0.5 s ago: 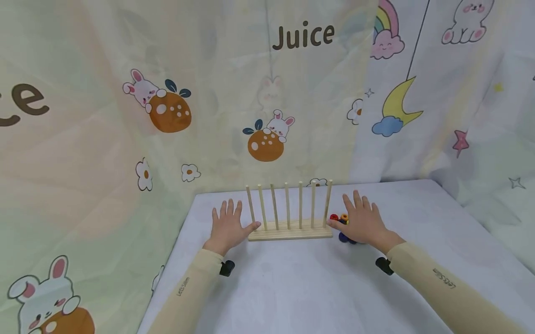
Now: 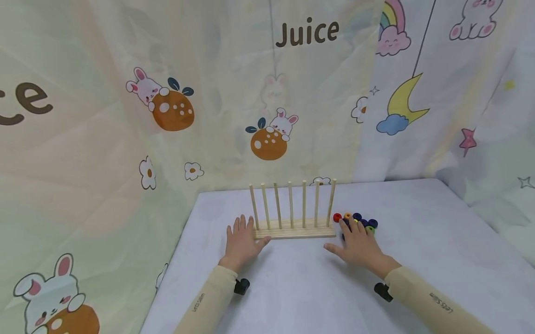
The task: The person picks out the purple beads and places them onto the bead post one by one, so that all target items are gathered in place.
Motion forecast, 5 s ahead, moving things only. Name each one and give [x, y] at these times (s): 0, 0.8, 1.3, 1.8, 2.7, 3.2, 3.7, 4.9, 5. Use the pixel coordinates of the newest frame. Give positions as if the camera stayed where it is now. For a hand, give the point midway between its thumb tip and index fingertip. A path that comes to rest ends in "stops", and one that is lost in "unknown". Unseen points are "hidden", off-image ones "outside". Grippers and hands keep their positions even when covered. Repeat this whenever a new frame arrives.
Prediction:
purple bead: [346, 237] [346, 237] [346, 237] [346, 237] [338, 238] [336, 241] [335, 237] [315, 235] [313, 235]
right hand: [336, 234] [331, 243] [339, 241] [341, 239] [341, 240] [339, 241] [336, 238] [315, 236] [314, 236]

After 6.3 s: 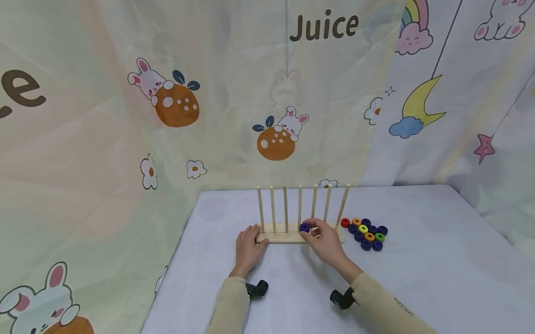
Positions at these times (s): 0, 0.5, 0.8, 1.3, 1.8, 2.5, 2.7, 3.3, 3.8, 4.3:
purple bead: [304, 227] [298, 218] [299, 212] [293, 202] [280, 195] [269, 188] [267, 186] [261, 183] stops
right hand: [304, 230] [298, 219] [297, 213] [293, 203] [280, 196] [269, 187] [267, 187] [262, 183] [260, 185] [259, 188]

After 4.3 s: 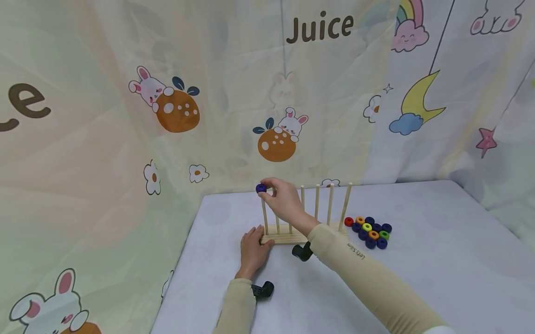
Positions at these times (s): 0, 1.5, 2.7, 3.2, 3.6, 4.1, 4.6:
purple bead: [261, 188] [267, 232] stops
right hand: [261, 189] [271, 192] [315, 229] [331, 238] [342, 244] [355, 246] [367, 245]

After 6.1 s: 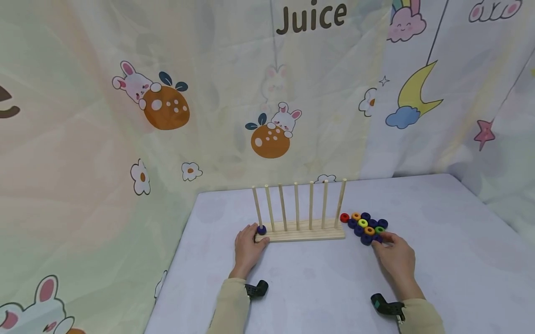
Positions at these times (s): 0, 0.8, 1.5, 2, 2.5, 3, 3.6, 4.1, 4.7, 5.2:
purple bead: [378, 238] [377, 241] [383, 236] [374, 235] [368, 238] [363, 240] [351, 244] [345, 243] [333, 243] [322, 240]
right hand: [382, 240] [381, 243] [387, 237] [377, 236] [370, 237] [366, 240] [353, 243] [348, 244] [335, 243] [324, 241]

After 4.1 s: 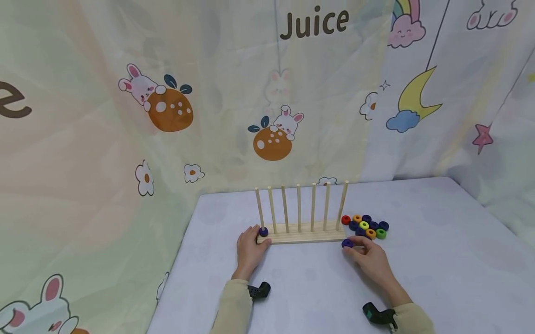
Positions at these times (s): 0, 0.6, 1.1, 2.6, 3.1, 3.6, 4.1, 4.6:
purple bead: [347, 244] [335, 244] [324, 241] [299, 229] [288, 216] [280, 211] [272, 207] [264, 201]
right hand: [349, 245] [337, 245] [326, 242] [299, 232] [287, 220] [280, 213] [272, 208] [265, 202]

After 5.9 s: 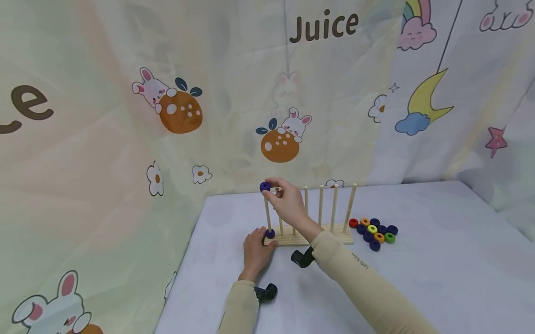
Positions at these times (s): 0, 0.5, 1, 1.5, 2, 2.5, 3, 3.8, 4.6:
purple bead: [265, 186] [264, 189] [264, 193] [269, 229] stops
right hand: [265, 187] [265, 190] [265, 193] [265, 193] [267, 192] [278, 207] [289, 222] [308, 243] [333, 247]

